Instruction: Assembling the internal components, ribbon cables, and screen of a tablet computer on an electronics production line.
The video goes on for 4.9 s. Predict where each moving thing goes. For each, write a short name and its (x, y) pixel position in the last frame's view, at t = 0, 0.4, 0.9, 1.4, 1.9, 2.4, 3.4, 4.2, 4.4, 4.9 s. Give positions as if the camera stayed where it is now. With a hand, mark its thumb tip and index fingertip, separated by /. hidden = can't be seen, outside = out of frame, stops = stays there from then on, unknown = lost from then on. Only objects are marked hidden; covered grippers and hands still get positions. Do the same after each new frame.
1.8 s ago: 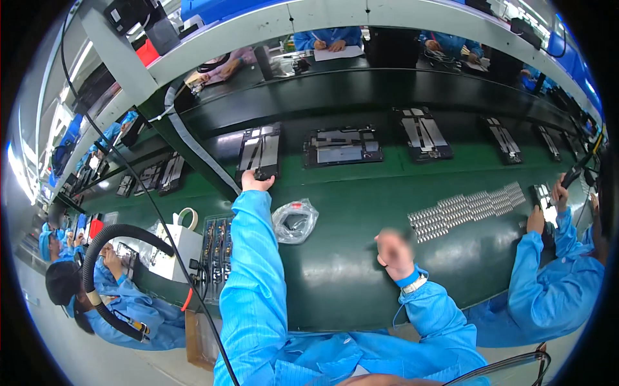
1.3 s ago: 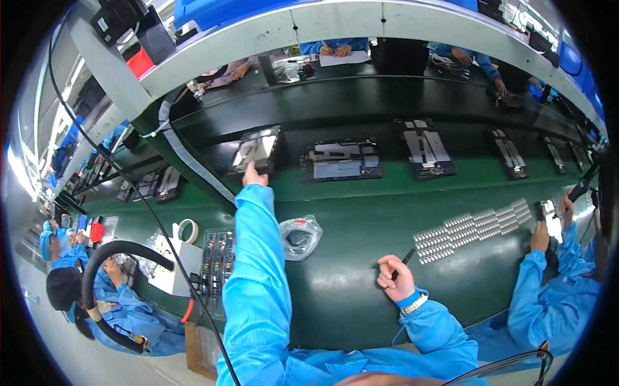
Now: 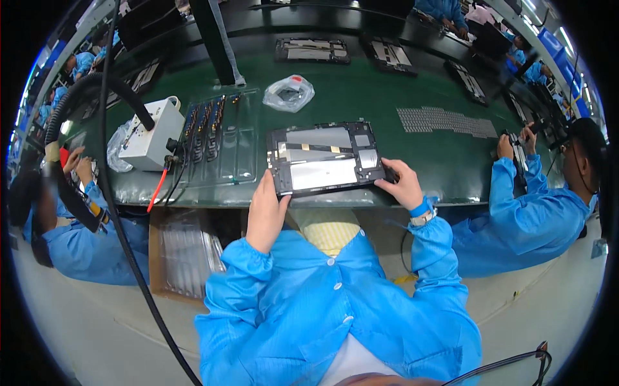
open tablet assembly: (325, 157) (311, 154) stops
black tweezers: (389, 172) (427, 159) (307, 88) (306, 92) (306, 88) (342, 131) (345, 159) (131, 241) (133, 243) (329, 141)
tiny black component: hidden hidden hidden hidden hidden (310, 155) (292, 170) hidden hidden hidden
left hand: (287, 197)/(267, 168) (293, 184)/(279, 146) (310, 124)/(294, 107) (309, 128)/(295, 111) (304, 125)/(289, 106) (299, 162)/(309, 144) (284, 175)/(289, 165) (122, 261)/(121, 243) (121, 267)/(118, 248) (191, 184)/(198, 164)
right hand: (377, 181)/(383, 160) (409, 143)/(396, 145) (296, 95)/(294, 88) (294, 99)/(294, 93) (295, 91)/(296, 87) (342, 130)/(331, 130) (332, 176)/(325, 156) (121, 244)/(123, 248) (121, 246)/(121, 252) (304, 144)/(298, 140)

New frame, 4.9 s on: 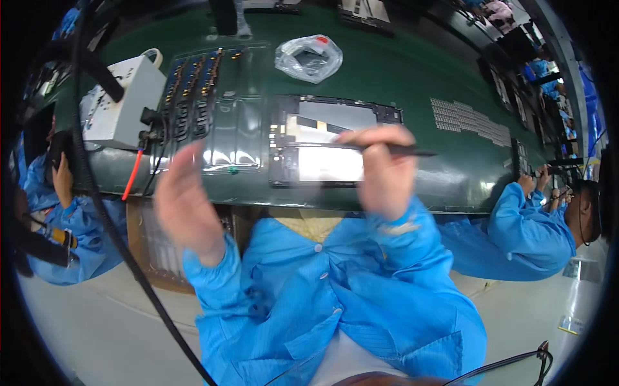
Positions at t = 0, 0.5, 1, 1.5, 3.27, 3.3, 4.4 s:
black tweezers: (387, 150) (384, 97) (386, 102) (388, 104) (402, 201) (396, 202) (360, 215)
left hand: (180, 186)/(190, 150) (343, 115)/(343, 98) (341, 117)/(349, 99) (339, 119)/(346, 90) (214, 47)/(209, 40) (215, 50)/(211, 43) (328, 188)/(342, 174)
right hand: (351, 144)/(343, 136) (369, 99)/(366, 96) (367, 103)/(364, 101) (371, 105)/(367, 101) (387, 195)/(374, 192) (378, 194)/(365, 192) (340, 198)/(339, 179)

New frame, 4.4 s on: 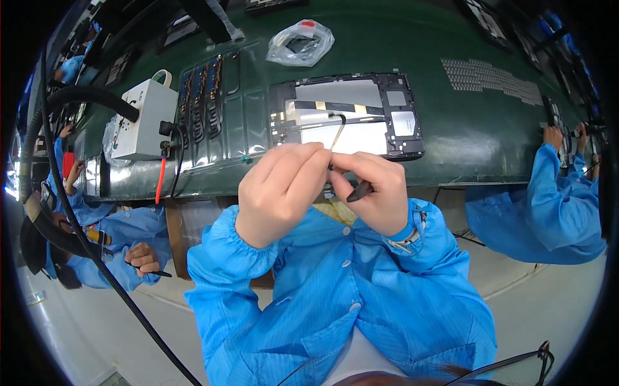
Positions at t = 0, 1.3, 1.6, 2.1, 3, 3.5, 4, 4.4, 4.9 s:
black tweezers: (358, 191) (373, 198) (369, 199) (350, 238) (423, 157) (357, 112) (365, 119) (435, 98) (443, 97)
black ribbon cable: (338, 135) (326, 188) (320, 184) (315, 190) (337, 117) (345, 90) (366, 94) (383, 98) (382, 98)
left hand: (316, 167)/(323, 150) (304, 183)/(297, 172) (319, 186)/(311, 178) (291, 183)/(289, 175) (318, 105)/(311, 93) (343, 101)/(332, 86) (343, 103)/(342, 76) (340, 104)/(352, 88) (328, 106)/(344, 95)
right hand: (335, 177)/(328, 157) (339, 208)/(331, 193) (326, 191)/(327, 180) (319, 203)/(320, 189) (385, 136)/(383, 123) (368, 99)/(355, 86) (367, 103)/(355, 92) (424, 94)/(418, 81) (419, 100)/(419, 87)

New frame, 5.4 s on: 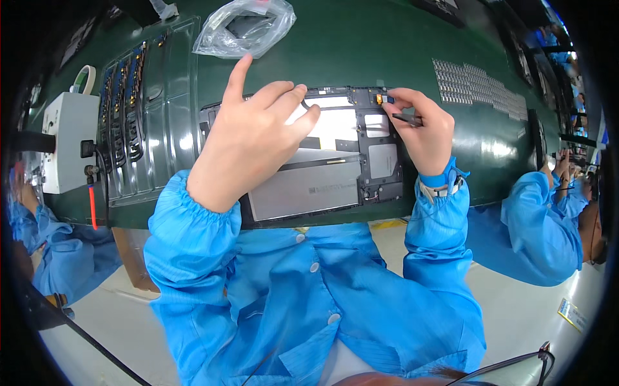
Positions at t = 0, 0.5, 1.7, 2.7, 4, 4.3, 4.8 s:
open tablet assembly: (305, 154) (305, 154) (479, 220) (275, 206) outside outside outside
black tweezers: (406, 119) (429, 113) hidden (366, 90) hidden hidden outside
left hand: (290, 123)/(309, 112) (336, 146)/(341, 111) (399, 266)/(455, 256) (375, 210)/(377, 191) (256, 192)/(256, 169) (261, 209)/(265, 188) (262, 205)/(265, 183)
right hand: (392, 109)/(395, 92) (407, 98)/(412, 80) (449, 140)/(437, 110) (370, 104)/(338, 68) outside outside outside

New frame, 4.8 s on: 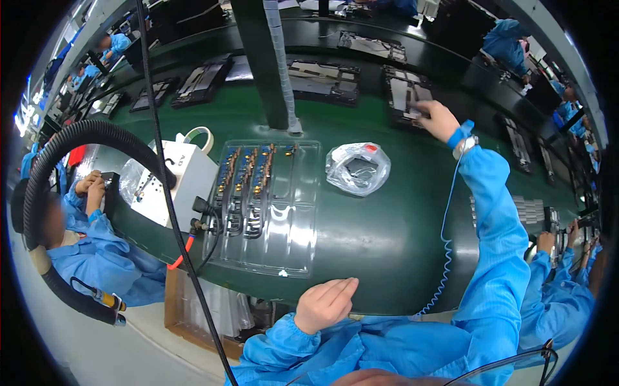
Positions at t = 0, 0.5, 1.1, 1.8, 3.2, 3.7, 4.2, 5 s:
open tablet assembly: (407, 96) (398, 91) (437, 121) (395, 251) (380, 263) stops
black tweezers: (418, 109) (421, 128) hidden hidden (397, 153) (375, 159) (380, 154) (425, 351)
left hand: (345, 295)/(354, 280) (342, 296)/(353, 282) (344, 293)/(355, 279) (335, 325)/(344, 314) (360, 201)/(353, 175) (367, 211)/(356, 188) (364, 204)/(356, 184) (387, 324)/(387, 316)
right hand: (415, 119)/(416, 103) (429, 125)/(423, 106) (470, 144)/(470, 131) (375, 300)/(386, 285) (375, 156)/(373, 152) (361, 167)/(360, 158) (367, 160)/(365, 154) (399, 348)/(413, 340)

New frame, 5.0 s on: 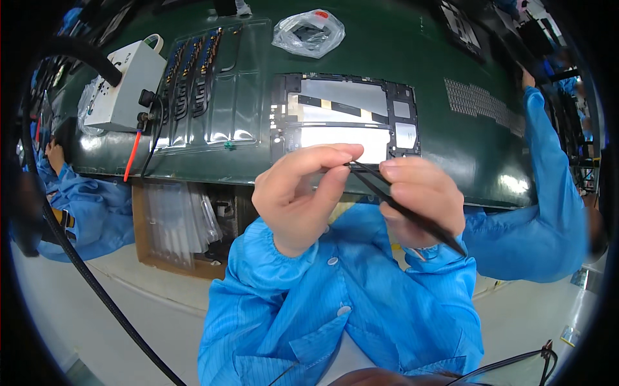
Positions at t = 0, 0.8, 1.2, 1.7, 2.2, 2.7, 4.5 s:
black tweezers: (408, 210) (388, 177) (155, 192) (117, 224) (403, 159) (382, 76) (381, 80)
tiny black component: (350, 164) (317, 177) (131, 214) (102, 244) (187, 166) (346, 81) (342, 80)
left hand: (347, 170)/(343, 151) (304, 181)/(312, 159) (121, 223)/(117, 204) (104, 246)/(101, 228) (257, 128)/(263, 102) (344, 94)/(342, 78) (333, 84)/(336, 80)
right hand: (370, 209)/(387, 185) (363, 195)/(359, 168) (144, 195)/(139, 197) (103, 229)/(103, 230) (352, 169)/(350, 149) (366, 79)/(364, 75) (368, 82)/(365, 77)

